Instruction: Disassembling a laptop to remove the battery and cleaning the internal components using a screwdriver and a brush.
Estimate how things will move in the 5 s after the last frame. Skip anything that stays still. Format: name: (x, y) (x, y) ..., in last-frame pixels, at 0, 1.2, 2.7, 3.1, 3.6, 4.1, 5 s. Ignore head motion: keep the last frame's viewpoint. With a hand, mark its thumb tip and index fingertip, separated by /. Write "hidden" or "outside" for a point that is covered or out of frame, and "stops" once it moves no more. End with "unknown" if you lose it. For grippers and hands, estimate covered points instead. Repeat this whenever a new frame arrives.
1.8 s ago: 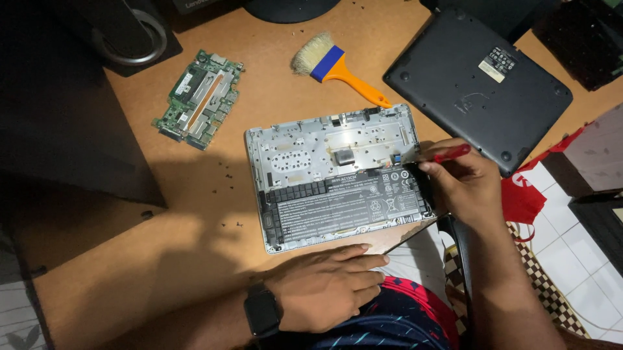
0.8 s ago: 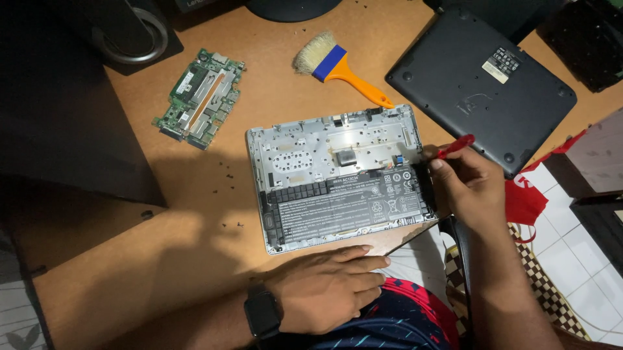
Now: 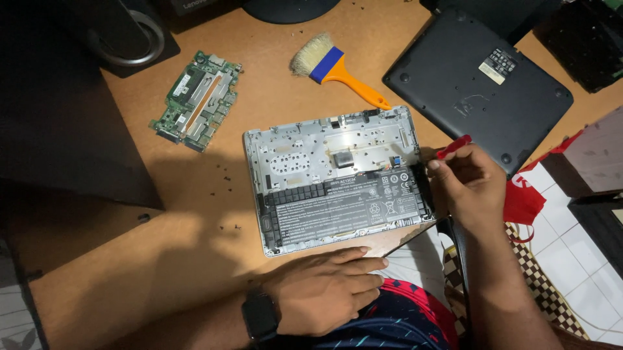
red-handled screwdriver: (445, 152) (404, 220) (516, 178) (475, 209) (459, 212) (460, 212) (466, 213)
black L-shaped plastic bracket: (286, 195) (286, 195) (286, 195) (286, 195) (286, 195) (286, 195) (299, 189)
left hand: (362, 314)/(376, 297) (350, 241)/(353, 239) (276, 229)/(279, 182) (297, 252)/(297, 198) (296, 250)/(301, 195) (293, 251)/(300, 191) (302, 192)/(305, 178)
right hand: (432, 165)/(446, 163) (381, 229)/(386, 222) (479, 196)/(482, 186) (464, 212)/(456, 206) (458, 220)/(439, 209) (457, 221)/(440, 210) (453, 217)/(446, 208)

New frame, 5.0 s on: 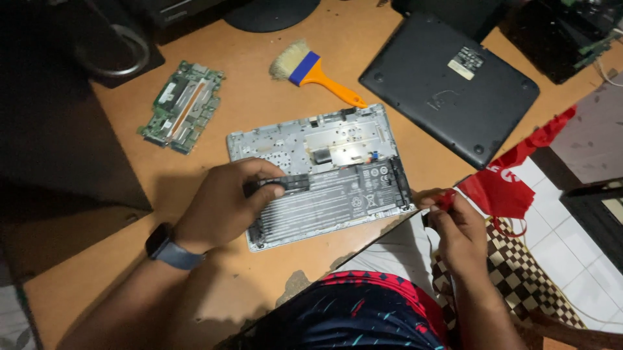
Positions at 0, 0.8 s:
right hand: (430, 206)/(423, 197) (356, 250)/(355, 222)

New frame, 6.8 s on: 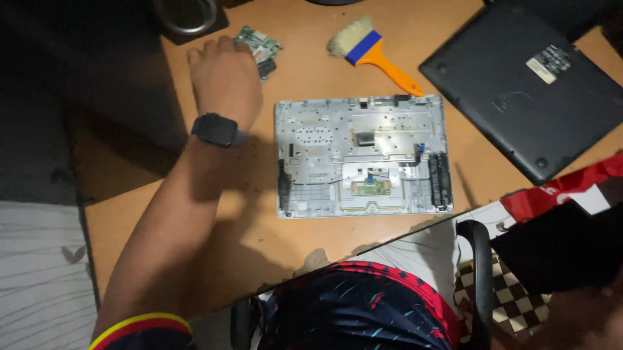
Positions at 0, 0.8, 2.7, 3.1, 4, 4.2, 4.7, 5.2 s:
red-handled screwdriver: hidden hidden hidden hidden (588, 113) (500, 137) (476, 137) (465, 141)
orange and blue paintbrush: (372, 54) (372, 54) (372, 54) (372, 54) (372, 54) (372, 54) (372, 54) (389, 72)
flat black laptop battery: (565, 245) (588, 245) hidden hidden (461, 94) (379, 55) (318, 35) (324, 45)
black L-shaped plastic bracket: (265, 67) (249, 78) stops
black plastic strip bracket: (434, 180) (436, 185) hidden hidden (243, 66) stops
left hand: (241, 74)/(240, 56) (436, 216)/(428, 163) (254, 90)/(234, 49) (264, 86)/(239, 39) (371, 173)/(394, 148) (294, 125)/(323, 96) (255, 87)/(283, 65) (244, 80)/(284, 53)
right hand: (574, 241)/(614, 231) outside unknown

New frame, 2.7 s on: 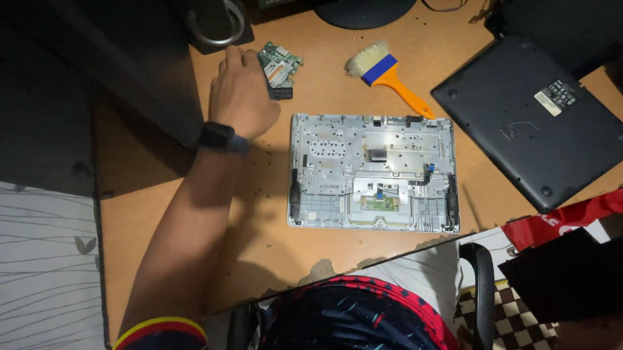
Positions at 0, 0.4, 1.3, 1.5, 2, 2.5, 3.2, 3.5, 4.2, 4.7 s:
red-handled screwdriver: hidden hidden (581, 145) (502, 162) (481, 161) (473, 164) (459, 168) stops
orange and blue paintbrush: (387, 77) (387, 77) (387, 77) (387, 77) (387, 77) (400, 94) (576, 55) outside (376, 171) (343, 162)
flat black laptop battery: hidden hidden (469, 119) (396, 78) (339, 57) (348, 66) (344, 75) (363, 87) (382, 107) (366, 102)
left hand: (271, 101)/(255, 62) (280, 98)/(260, 53) (381, 187)/(403, 166) (313, 137)/(339, 112) (277, 100)/(305, 81) (271, 92)/(309, 71) (287, 110)/(309, 98) (297, 112)/(327, 87) (313, 129)/(345, 100) (303, 120)/(329, 93)

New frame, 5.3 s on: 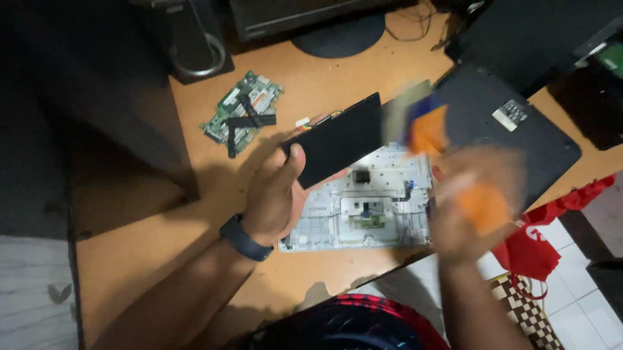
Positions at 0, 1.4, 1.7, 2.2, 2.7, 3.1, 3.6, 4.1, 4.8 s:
orange and blue paintbrush: (431, 134) (459, 111) (384, 164) (479, 137) (355, 207) (357, 209) (489, 161) (483, 136) (395, 157)
flat black laptop battery: (358, 131) (355, 126) (368, 140) (357, 145) (369, 137) (366, 142) (362, 143) (371, 148) (369, 154)
left hand: (298, 143)/(322, 125) (290, 146)/(313, 111) (286, 144)/(321, 116) (308, 158)/(319, 127) (315, 159)/(311, 145) (311, 158)/(317, 151) (309, 159)/(310, 164) (312, 159)/(296, 187) (296, 153)/(332, 128)
right hand: (480, 166)/(463, 160) (499, 146)/(479, 150) (463, 194)/(440, 199) (474, 185)/(497, 185) (386, 265)/(387, 246) (370, 257)/(380, 233) (506, 215)/(496, 204) (522, 165)/(504, 160) (463, 188)/(440, 186)

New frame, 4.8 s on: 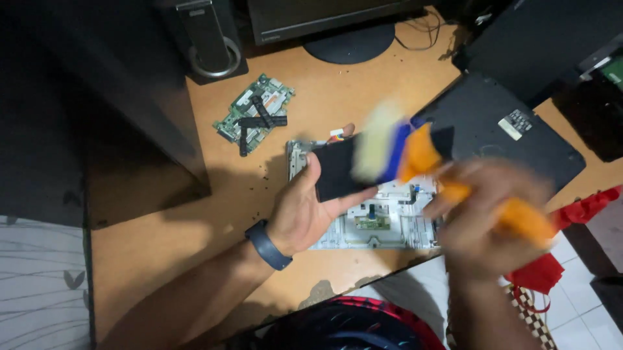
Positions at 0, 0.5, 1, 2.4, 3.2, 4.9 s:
orange and blue paintbrush: (422, 157) (440, 168) (522, 163) (546, 155) (552, 160) (552, 160)
flat black laptop battery: (382, 160) (372, 155) (370, 165) (328, 116) (336, 129) (349, 170)
left hand: (313, 156)/(346, 135) (302, 146)/(333, 132) (299, 145)/(320, 128) (268, 110)/(272, 131) (275, 119)/(282, 138) (332, 169)/(380, 153)
right hand: (474, 194)/(451, 192) (484, 215)/(477, 218) (537, 194)/(520, 205) (493, 173)/(500, 162) unknown

